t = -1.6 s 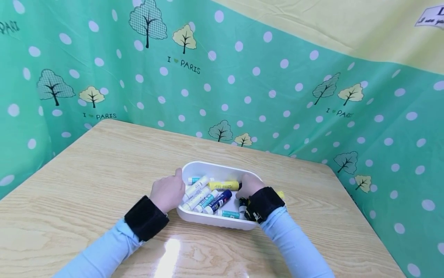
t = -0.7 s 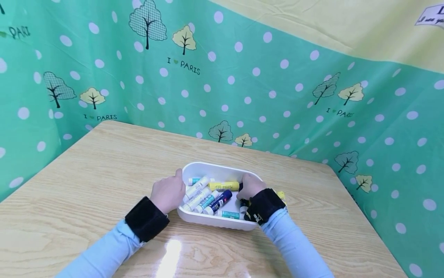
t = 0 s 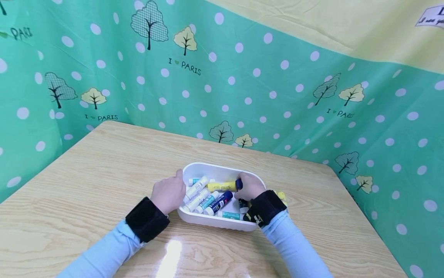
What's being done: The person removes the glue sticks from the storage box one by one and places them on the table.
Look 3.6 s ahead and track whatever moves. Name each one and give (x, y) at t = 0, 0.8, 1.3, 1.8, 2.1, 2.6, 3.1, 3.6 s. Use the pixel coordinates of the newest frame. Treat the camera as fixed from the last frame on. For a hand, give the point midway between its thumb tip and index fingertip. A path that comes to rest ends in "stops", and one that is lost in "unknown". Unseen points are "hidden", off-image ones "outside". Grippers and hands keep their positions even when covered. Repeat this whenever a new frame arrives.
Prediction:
navy blue glue stick: (242, 196) (247, 191) (258, 188) (288, 191) (299, 199) (301, 204) (297, 208) (295, 209)
right hand: (235, 191) (238, 182) (249, 175) (280, 180) (293, 188) (297, 197) (295, 202) (293, 204)

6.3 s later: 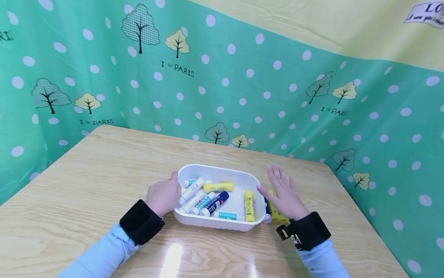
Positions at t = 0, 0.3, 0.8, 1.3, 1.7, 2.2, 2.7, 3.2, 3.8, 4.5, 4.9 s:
yellow glue stick: (249, 206) (249, 206) (249, 206) (249, 206) (247, 208) (242, 204) (241, 204) (241, 202) (244, 198) (249, 187) (266, 185)
right hand: (263, 178) (246, 168) (231, 175) (235, 189) (237, 197) (235, 202) (233, 203) (231, 198) (232, 194) (240, 179) (258, 174)

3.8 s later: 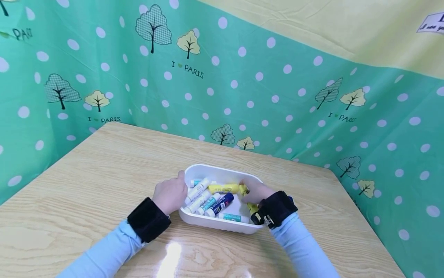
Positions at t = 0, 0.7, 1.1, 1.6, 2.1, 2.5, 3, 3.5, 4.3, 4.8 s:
yellow glue stick: (250, 201) (256, 190) (275, 188) (297, 199) (306, 206) (310, 210) (307, 212) (306, 211) (304, 210) (302, 213)
right hand: (238, 196) (246, 181) (265, 177) (290, 188) (300, 197) (304, 202) (301, 207) (299, 206) (299, 203) (304, 194)

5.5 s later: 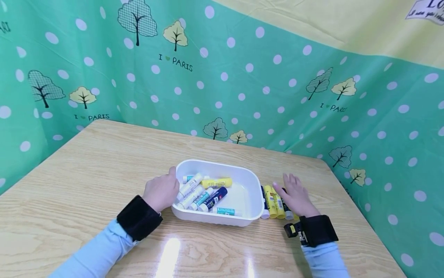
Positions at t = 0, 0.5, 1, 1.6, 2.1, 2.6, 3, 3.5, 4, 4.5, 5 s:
navy blue glue stick: (214, 199) (214, 199) (214, 199) (214, 199) (214, 199) (214, 202) (215, 204) (217, 201) (215, 195) (215, 192) (220, 188)
right hand: (278, 180) (258, 182) (232, 174) (212, 180) (215, 187) (213, 196) (213, 195) (211, 190) (207, 182) (206, 177) (208, 173)

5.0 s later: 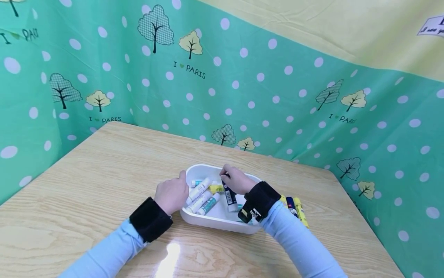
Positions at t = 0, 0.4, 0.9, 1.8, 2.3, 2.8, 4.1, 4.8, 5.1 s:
navy blue glue stick: (230, 193) (240, 191) (272, 193) (312, 207) (310, 213) stops
right hand: (218, 178) (229, 177) (262, 178) (305, 193) (304, 199) (304, 202) (309, 208) stops

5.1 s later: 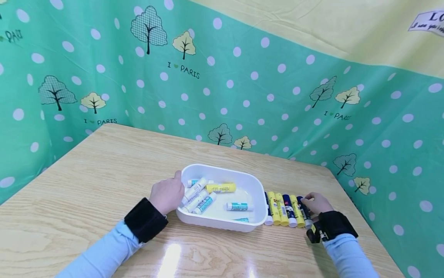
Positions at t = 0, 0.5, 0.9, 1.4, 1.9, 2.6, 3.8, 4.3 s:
navy blue glue stick: (305, 212) (307, 212) (307, 213) (305, 212) (305, 212) (306, 211) (314, 214) hidden
right hand: (304, 203) (303, 198) (303, 198) (301, 197) (301, 197) (302, 187) (314, 200) (279, 189)

